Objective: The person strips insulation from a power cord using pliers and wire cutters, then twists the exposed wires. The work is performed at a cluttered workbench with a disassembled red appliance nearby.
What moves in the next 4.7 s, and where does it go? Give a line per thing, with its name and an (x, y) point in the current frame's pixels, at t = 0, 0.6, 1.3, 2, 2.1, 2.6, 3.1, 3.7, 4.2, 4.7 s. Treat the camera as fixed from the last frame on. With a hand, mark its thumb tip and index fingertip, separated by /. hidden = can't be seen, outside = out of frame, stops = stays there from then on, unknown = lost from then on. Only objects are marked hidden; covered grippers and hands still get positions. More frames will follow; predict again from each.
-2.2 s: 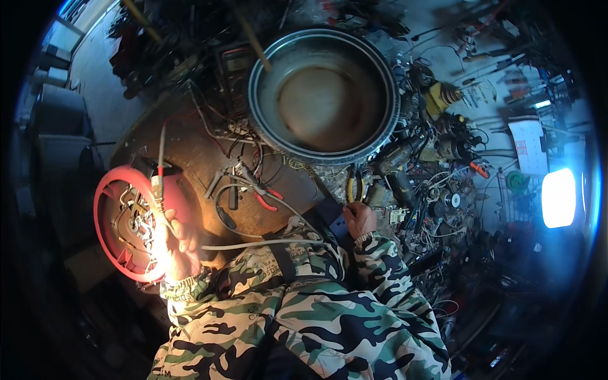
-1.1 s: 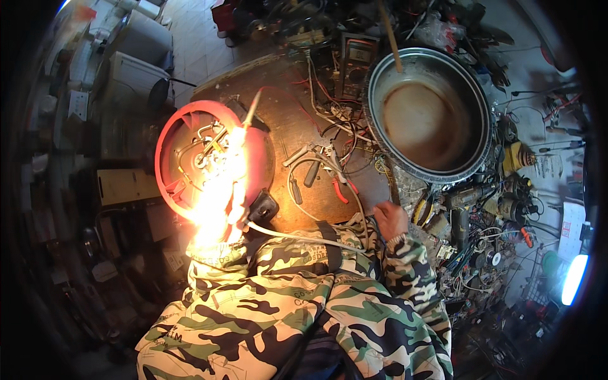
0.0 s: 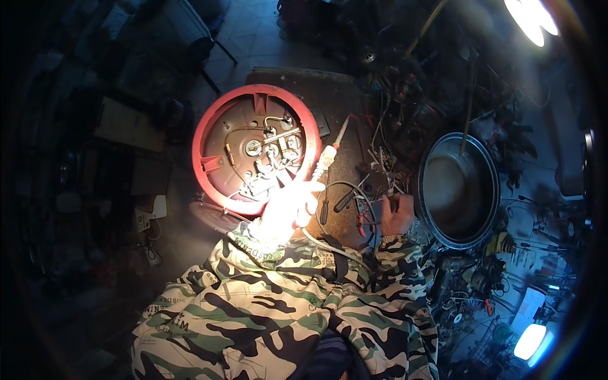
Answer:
grey power cord: (328, 247) (333, 248) (336, 197) (355, 244) (358, 245) (362, 215) (360, 220) (347, 248) (362, 245) (371, 240)
cord connector end with red wire lead: (329, 155) (343, 168) (356, 164) (374, 179) (378, 184) (386, 197) (384, 205) (373, 201) (394, 199) hidden
grey metal wire stripper pliers: (388, 179) (434, 212) (351, 231) (373, 218) (372, 219) (374, 219) (372, 224) (362, 222) (396, 212) (390, 202)
left hand: (296, 201)/(311, 194) (307, 210)/(321, 199) (335, 200)/(344, 198) (351, 203)/(350, 196) (356, 206)/(354, 199) (364, 214)/(364, 209) (364, 219)/(358, 231) (351, 209)/(350, 225) (348, 202)/(352, 217) (340, 217)/(351, 221)
right hand: (387, 198)/(395, 197) (417, 237)/(425, 213) (336, 249)/(345, 208) (372, 244)/(372, 212) (372, 244)/(371, 210) (371, 239)/(371, 206) (370, 249)/(365, 219) (359, 243)/(357, 228) (381, 219)/(381, 207) (386, 216)/(399, 202)

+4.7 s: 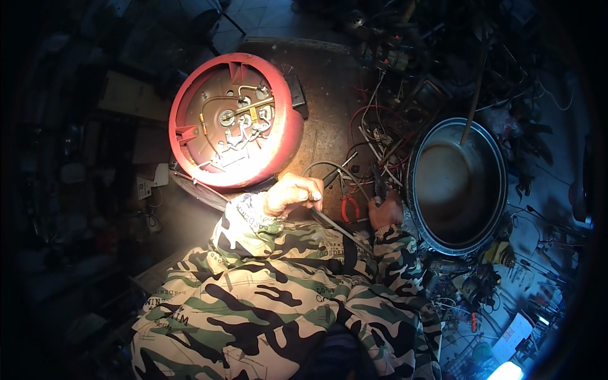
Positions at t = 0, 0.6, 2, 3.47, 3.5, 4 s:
grey power cord: (337, 228) (337, 226) (330, 230) (310, 191) (310, 191) (320, 225)
grey metal wire stripper pliers: (380, 186) (374, 190) (375, 192) (344, 197) (345, 198) (344, 215)
left hand: (303, 197)/(318, 203) (312, 196)/(320, 207) (299, 185)/(312, 195) (306, 187)/(316, 193) (307, 187)/(316, 193) (313, 195)/(320, 201)
right hand: (374, 201)/(391, 188) (361, 197)/(382, 178) (362, 209)/(387, 185) (353, 215)/(370, 181) (354, 214)/(369, 182) (342, 232)/(344, 209)

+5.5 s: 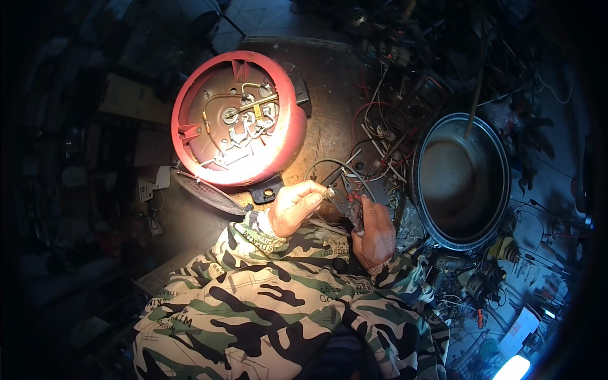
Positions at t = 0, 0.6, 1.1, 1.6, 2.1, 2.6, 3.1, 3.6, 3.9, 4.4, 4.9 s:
grey power cord: (328, 224) (327, 226) (330, 226) (328, 224) (326, 225) (328, 226) (328, 223) (318, 202) stops
grey metal wire stripper pliers: (352, 209) (360, 216) (354, 206) (351, 216) (348, 220) (350, 217) (348, 221) (349, 223) (349, 214) stops
left hand: (317, 195)/(326, 196) (320, 202)/(329, 202) (317, 188)/(326, 197) (320, 196)/(325, 190) (321, 200)/(326, 198) (320, 198)/(328, 197) (323, 203)/(327, 202) (331, 218)/(327, 208) (342, 218)/(327, 206) stops
right hand: (359, 231)/(364, 197) (349, 243)/(338, 236) (363, 228)/(374, 194) (354, 240)/(361, 202) (351, 240)/(359, 201) (350, 239)/(360, 199) (350, 236)/(354, 207) (349, 237)/(343, 219) (353, 232)/(361, 208) (359, 224)/(370, 201) (361, 230)/(368, 204)

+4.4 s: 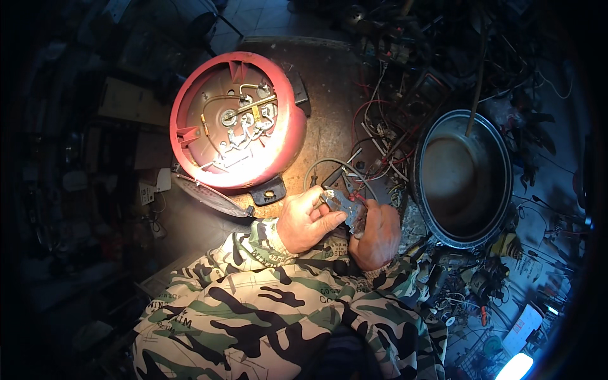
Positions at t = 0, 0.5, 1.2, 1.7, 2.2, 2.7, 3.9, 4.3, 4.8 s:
grey power cord: (317, 202) (318, 203) (322, 213) (322, 193) (328, 227) (332, 231) (340, 230) (335, 224) (340, 228)
grey metal wire stripper pliers: (350, 210) (352, 212) (352, 231) (360, 207) (355, 200) (355, 198) (360, 209) (368, 202) (364, 203)
left hand: (343, 214)/(334, 204) (343, 217)/(330, 208) (336, 232)/(328, 222) (341, 206)/(339, 196) (326, 185)/(333, 191) (326, 191)/(335, 189) (330, 204)/(324, 202) (325, 190)/(333, 191) (329, 191)/(329, 188)
right hand: (361, 223)/(372, 201) (363, 230)/(370, 204) (353, 256)/(340, 254) (364, 225)/(368, 199) (363, 214)/(375, 184) (372, 211)/(382, 181) (372, 229)/(371, 203) (369, 225)/(371, 193) (375, 229)/(383, 193)

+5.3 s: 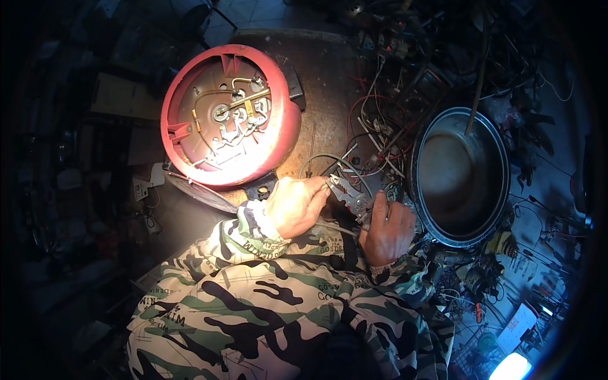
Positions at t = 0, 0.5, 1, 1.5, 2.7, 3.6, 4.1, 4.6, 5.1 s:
grey power cord: (337, 228) (326, 218) (329, 226) (310, 236) (274, 227) (277, 230) (299, 230) (294, 234) (296, 234)
grey metal wire stripper pliers: (355, 199) (350, 211) (378, 181) (376, 188) stops
left hand: (326, 192)/(328, 186) (334, 191)/(337, 181) (301, 189)/(312, 190) (266, 186)/(276, 196) (251, 214)/(266, 216) (266, 219)/(274, 218) (255, 197)/(266, 198) (247, 206)/(258, 212) (251, 213)/(263, 217)
right hand: (373, 221)/(383, 192) (344, 233)/(342, 220) (376, 195)/(389, 177) (353, 201)/(362, 187) (286, 237)/(287, 228) (278, 236)/(281, 227) (355, 232)/(361, 229) (333, 198)/(338, 188) (335, 181)/(338, 176)

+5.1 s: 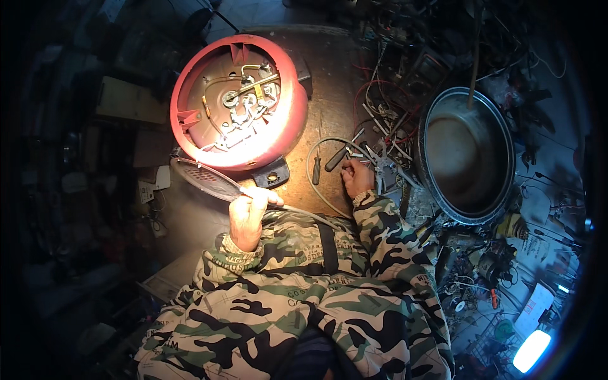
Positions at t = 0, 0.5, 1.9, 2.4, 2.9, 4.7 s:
grey power cord: (309, 215) (323, 216) (326, 212) (318, 216) stops
small black cord grommet: hidden hidden (366, 138) (351, 142) (323, 172) (338, 174)
left hand: (262, 193)/(274, 199) (278, 189)/(288, 197) (294, 185)/(303, 192) (295, 182)/(300, 194) (316, 180)/(321, 166) (300, 174)/(317, 178)
right hand: (344, 172)/(346, 166) (343, 181)/(345, 174) (367, 143)/(367, 131) (349, 147)/(354, 138) (324, 183)/(330, 169) (335, 186)/(349, 162)

